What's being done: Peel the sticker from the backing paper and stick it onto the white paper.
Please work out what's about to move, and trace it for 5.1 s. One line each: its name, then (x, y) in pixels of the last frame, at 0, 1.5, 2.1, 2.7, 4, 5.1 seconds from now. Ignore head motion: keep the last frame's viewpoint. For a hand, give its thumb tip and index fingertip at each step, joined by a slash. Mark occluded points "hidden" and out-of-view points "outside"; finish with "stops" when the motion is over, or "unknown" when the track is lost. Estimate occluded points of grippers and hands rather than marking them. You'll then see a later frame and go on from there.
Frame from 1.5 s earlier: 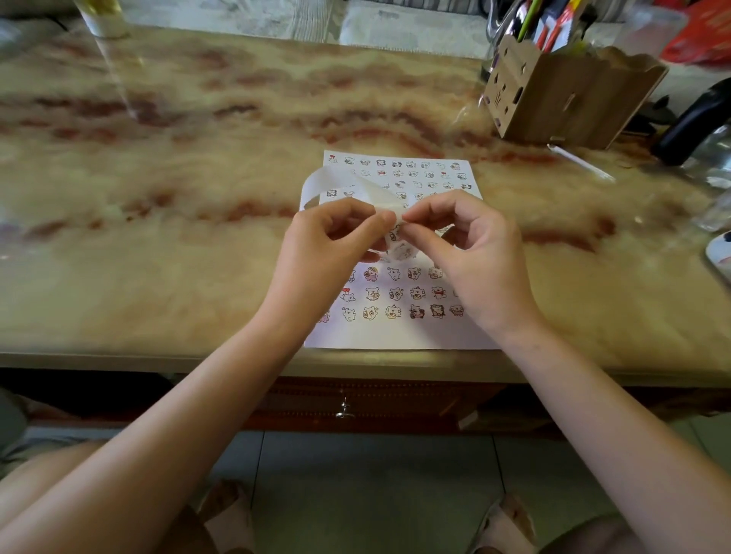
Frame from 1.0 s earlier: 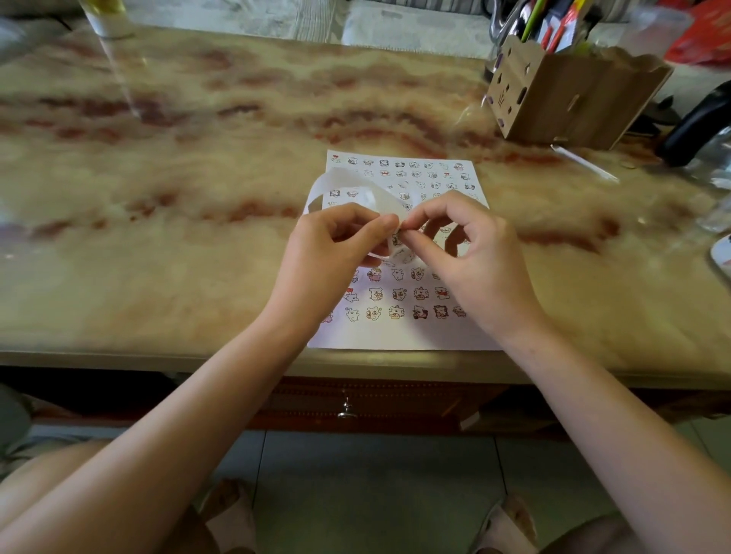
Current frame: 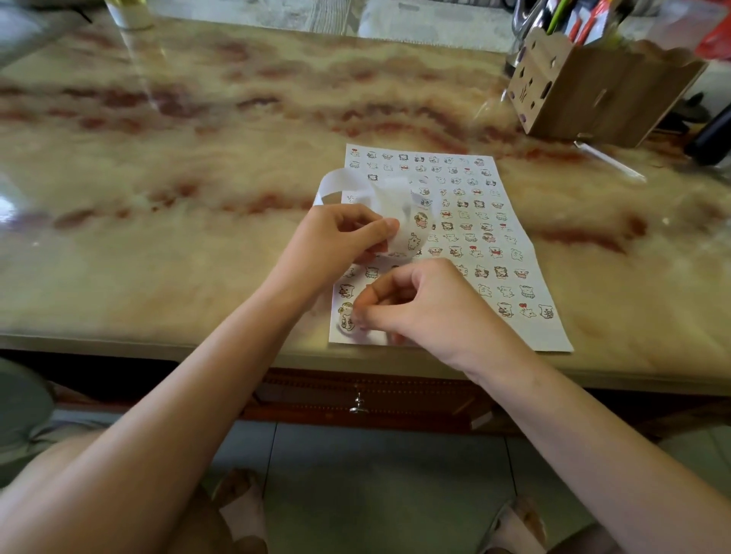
left hand: (393, 223)/(390, 241) (396, 226)/(392, 243) (394, 226)/(389, 242) (385, 213)/(386, 230) (391, 199)/(397, 210) (398, 209)/(403, 223)
right hand: (350, 319)/(354, 320) (339, 323)/(348, 322) (340, 315)/(361, 298) (360, 292)/(362, 284) (407, 212)/(416, 202) (406, 217)/(409, 217)

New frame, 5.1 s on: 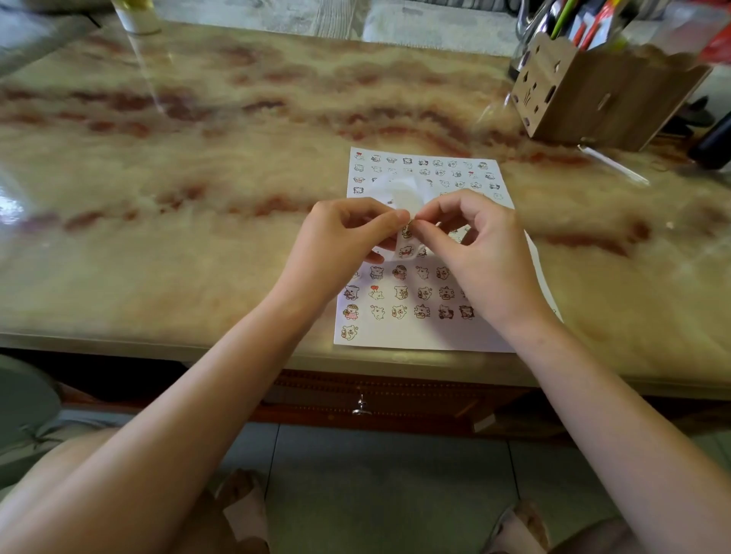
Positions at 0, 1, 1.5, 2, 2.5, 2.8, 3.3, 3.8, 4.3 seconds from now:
white sticker backing strip: (400, 201) (393, 214) (393, 214) (393, 215) (393, 215) (393, 214) (395, 214) (399, 207) (403, 210)
cartoon sticker: (407, 228) (382, 325) (374, 330) stops
left hand: (403, 212)/(407, 226) (389, 223)/(390, 241) (391, 227)/(390, 248) (391, 227)/(387, 249) (389, 227)/(386, 250) (389, 227)/(386, 250) (387, 226)/(384, 252) (377, 196)/(387, 207) (391, 192)/(401, 219)
right hand: (411, 220)/(414, 220) (381, 322)/(385, 319) (370, 324)/(379, 326) (369, 324)/(379, 326) (367, 326)/(379, 325) (377, 318)/(384, 310) (365, 325)/(386, 311) (411, 238)/(409, 235) (409, 231)/(411, 221)

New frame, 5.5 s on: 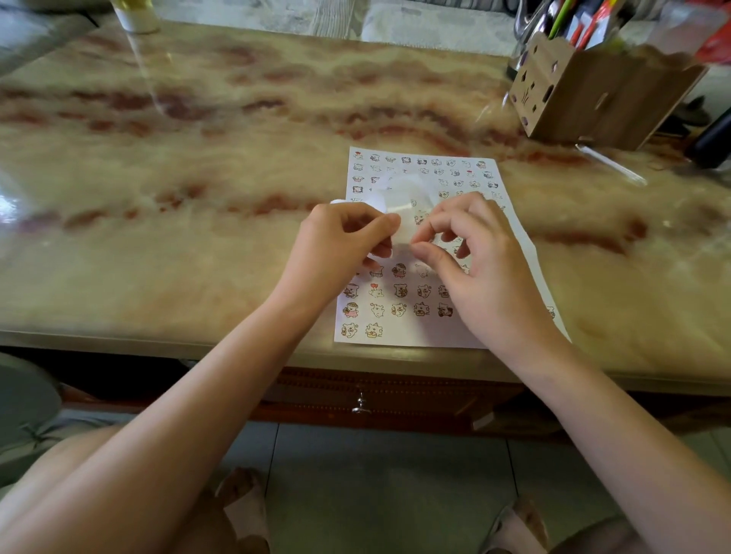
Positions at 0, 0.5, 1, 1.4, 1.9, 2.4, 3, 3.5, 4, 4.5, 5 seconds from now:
cartoon sticker with red detail: (405, 251) (402, 325) (398, 329) stops
left hand: (392, 214)/(395, 235) (388, 222)/(390, 247) (389, 223)/(387, 250) (389, 224)/(388, 250) (389, 224)/(388, 252) (389, 226)/(385, 253) (388, 226)/(386, 252) (385, 210)/(390, 228) (382, 196)/(391, 210) (405, 219)/(405, 230) (406, 220)/(410, 230)
right hand: (409, 244)/(415, 244) (399, 316)/(403, 317) (393, 320)/(400, 323) (391, 321)/(401, 325) (390, 323)/(402, 323) (381, 323)/(407, 302) (395, 328)/(409, 301) (393, 302)/(405, 296) (408, 233)/(410, 223) (418, 231)/(416, 225) (416, 233)/(417, 226)

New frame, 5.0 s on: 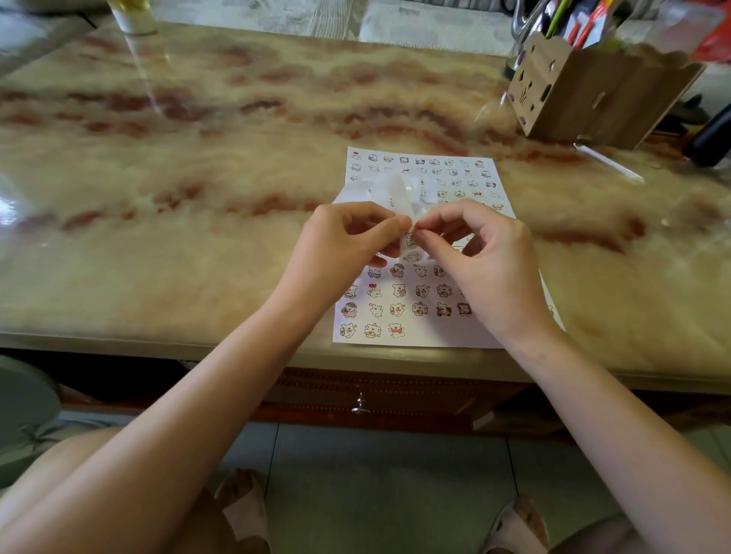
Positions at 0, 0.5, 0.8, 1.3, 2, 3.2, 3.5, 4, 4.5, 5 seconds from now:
white sticker backing strip: (399, 200) (395, 204) (390, 208) (388, 209) (388, 210) (389, 210) (389, 210) (390, 208) (401, 206) (413, 209)
cartoon sticker: (411, 238) (414, 250) (433, 267) (420, 326) stops
left hand: (404, 220)/(408, 230) (390, 218)/(396, 232) (386, 218)/(391, 237) (389, 223)/(390, 244) (392, 225)/(390, 245) (388, 229)/(389, 250) (389, 229)/(388, 250) (389, 226)/(390, 245) (380, 188)/(388, 201) (403, 192)/(406, 220)
right hand: (414, 233)/(415, 226) (415, 240)/(421, 240) (431, 266)/(436, 262) (413, 321)/(420, 321) (414, 326)/(420, 322) (418, 320)/(431, 310) (412, 319)/(433, 309) (402, 321)/(432, 310) (425, 234)/(426, 228) (421, 225)/(425, 215)

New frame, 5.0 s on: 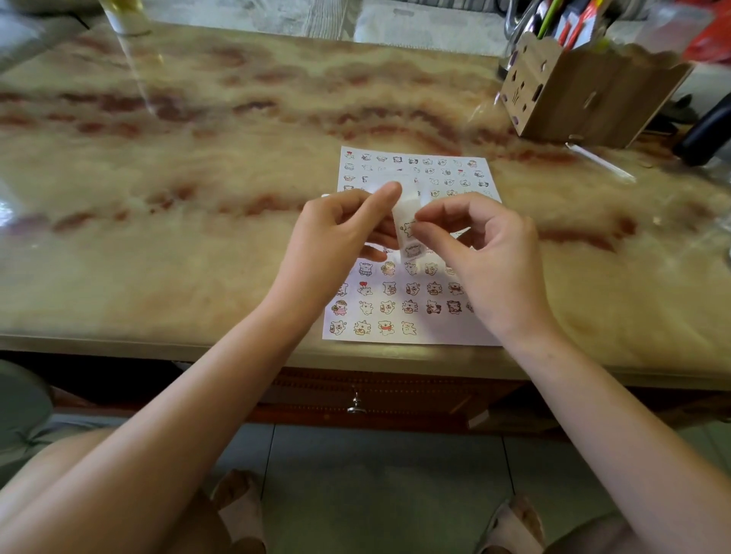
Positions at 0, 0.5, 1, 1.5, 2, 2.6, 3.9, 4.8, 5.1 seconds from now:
white sticker backing strip: (404, 208) (404, 200) (402, 201) (404, 207) (394, 211) (392, 219) (392, 220) (393, 209) (402, 207)
cartoon sticker: (408, 228) (411, 231) (413, 235) (413, 241) (426, 255) (430, 326) stops
cartoon sticker: (412, 250) (413, 253) (413, 257) (411, 262) (407, 263) (406, 272) (405, 275) (404, 262) (416, 252)
left hand: (393, 191)/(397, 219) (405, 217)/(409, 229) (406, 222)/(411, 234) (408, 225)/(410, 238) (393, 227)/(396, 244) (395, 236)/(394, 256) (396, 237)/(392, 257) (390, 222)/(392, 243) (398, 214)/(400, 233)
right hand: (412, 224)/(416, 214) (417, 227)/(418, 218) (416, 232)/(418, 223) (413, 237)/(417, 235) (427, 257)/(433, 254) (426, 318)/(431, 321) (414, 323)/(441, 305) (434, 277)/(443, 279) (420, 252)/(421, 243)

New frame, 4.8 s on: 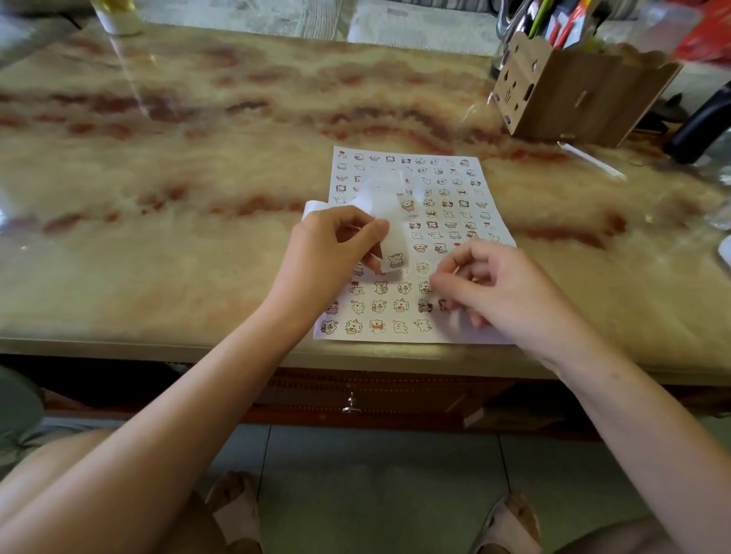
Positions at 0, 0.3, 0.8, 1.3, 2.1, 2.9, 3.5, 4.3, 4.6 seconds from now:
cartoon sticker: (395, 260) (407, 250) (416, 244) (417, 248) (444, 287) (446, 324) stops
left hand: (381, 221)/(383, 242) (389, 213)/(391, 231) (409, 225)/(411, 239) (413, 231)/(415, 242) (401, 236)/(399, 254) (399, 241)/(398, 257) stops
right hand: (425, 276)/(434, 278) (410, 250)/(411, 242) (421, 238)/(421, 228) (420, 246)/(422, 236) (441, 286)/(446, 282) (439, 314)/(444, 313) (439, 316)/(447, 319) (431, 321)/(455, 303) (438, 313)/(452, 305)

